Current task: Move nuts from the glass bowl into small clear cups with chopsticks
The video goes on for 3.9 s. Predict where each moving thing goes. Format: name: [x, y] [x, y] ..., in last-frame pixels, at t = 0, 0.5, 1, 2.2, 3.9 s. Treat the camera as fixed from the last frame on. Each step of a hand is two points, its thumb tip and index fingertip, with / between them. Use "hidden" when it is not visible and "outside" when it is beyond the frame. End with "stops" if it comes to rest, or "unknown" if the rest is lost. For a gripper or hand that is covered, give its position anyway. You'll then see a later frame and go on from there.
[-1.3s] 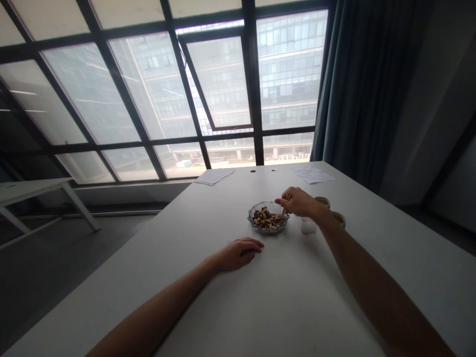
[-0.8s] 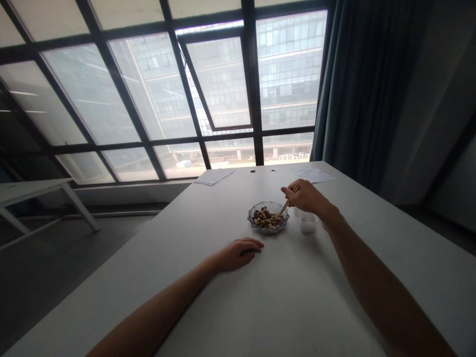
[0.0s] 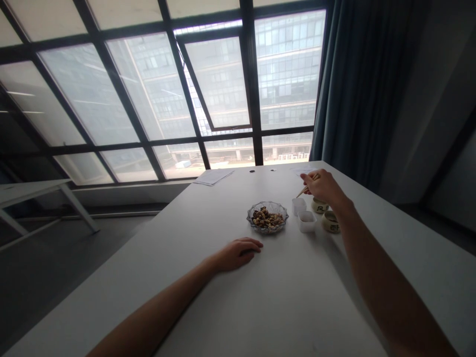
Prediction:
wooden chopsticks: [307, 187] [291, 198] [289, 200] [299, 189] [306, 188]
right hand: [298, 176]/[302, 186] [280, 190]/[287, 199] [277, 191]/[285, 204] [290, 180]/[293, 189] [299, 177]/[302, 187]

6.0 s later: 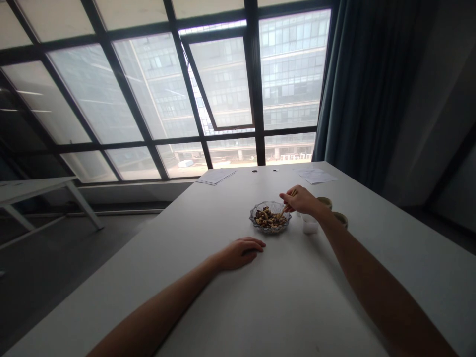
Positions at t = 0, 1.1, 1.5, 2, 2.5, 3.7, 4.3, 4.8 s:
wooden chopsticks: [287, 203] [298, 193] [285, 205] [286, 204] [288, 202] [309, 190] [302, 190] [284, 205]
right hand: [276, 196]/[283, 205] [292, 182]/[295, 189] [274, 203]/[281, 208] [275, 196]/[283, 207] [276, 197]/[284, 205] [301, 178]/[304, 188] [294, 179]/[297, 189] [273, 201]/[279, 208]

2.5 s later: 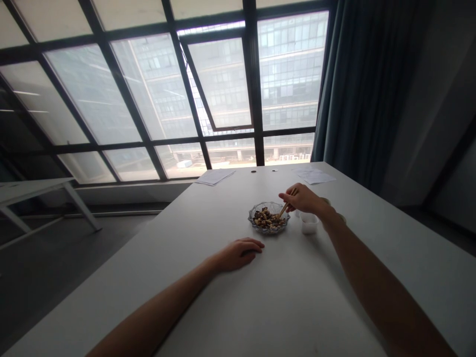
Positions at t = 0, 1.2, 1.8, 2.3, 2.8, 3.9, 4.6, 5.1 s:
wooden chopsticks: [288, 202] [309, 190] [302, 190] [284, 205] [286, 202] [286, 203] [309, 189] [291, 199]
right hand: [276, 197]/[284, 205] [301, 178]/[304, 188] [294, 179]/[297, 189] [273, 201]/[279, 208] [277, 199]/[282, 204] [274, 197]/[282, 206] [299, 178]/[305, 186] [280, 192]/[288, 200]

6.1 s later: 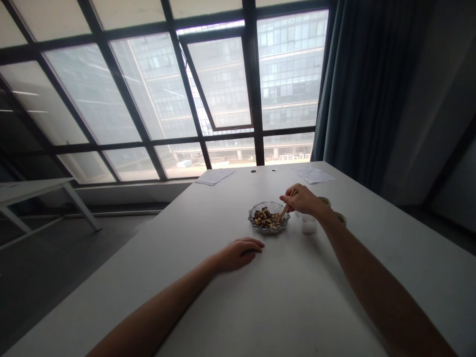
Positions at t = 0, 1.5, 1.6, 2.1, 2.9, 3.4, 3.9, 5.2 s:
wooden chopsticks: [288, 203] [324, 187] [320, 185] [287, 202] [288, 203] [322, 182] [317, 184] [286, 205]
right hand: [279, 199]/[284, 205] [315, 177]/[318, 183] [311, 174]/[314, 181] [277, 196]/[285, 203] [279, 195]/[285, 204] [316, 172]/[317, 179] [310, 174]/[313, 180] [275, 199]/[285, 206]

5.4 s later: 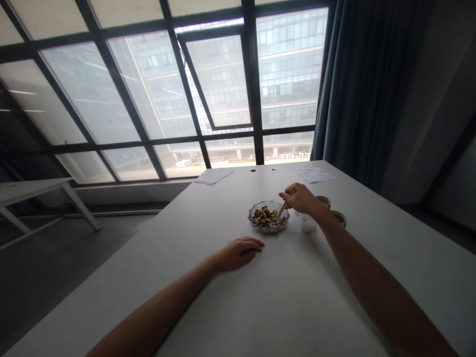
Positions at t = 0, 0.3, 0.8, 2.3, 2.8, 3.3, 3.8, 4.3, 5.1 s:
wooden chopsticks: [286, 202] [311, 185] [320, 186] [312, 192] [291, 195] [282, 203] stops
right hand: [278, 195]/[285, 204] [304, 177]/[308, 185] [312, 176]/[315, 182] [301, 179]/[307, 188] [283, 188]/[286, 196] [275, 196]/[279, 205] [275, 195]/[280, 204] [274, 196]/[283, 201] [279, 199]/[283, 205]

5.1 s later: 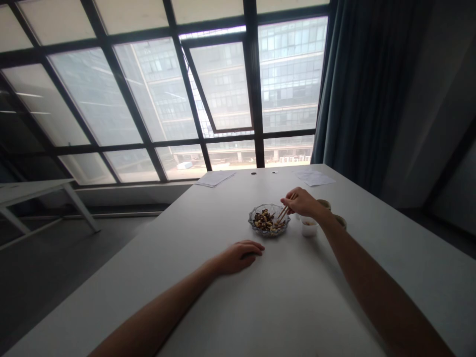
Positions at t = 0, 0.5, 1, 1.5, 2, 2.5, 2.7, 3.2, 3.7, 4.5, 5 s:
wooden chopsticks: [286, 207] [287, 208] [313, 196] [306, 195] [318, 201] [312, 202] [306, 203] [303, 203] [303, 205] [304, 205] [309, 201]
small clear square plastic cup: [309, 227] [309, 227] [309, 227] [309, 227] [309, 227] [294, 227] stops
right hand: [280, 201]/[284, 208] [278, 198]/[285, 207] [303, 184]/[308, 195] [296, 185]/[300, 195] [307, 192]/[313, 199] [301, 193]/[306, 199] [297, 193]/[303, 201] [295, 199]/[300, 204] [293, 200]/[299, 204] [294, 197]/[299, 202] [300, 192]/[305, 197]

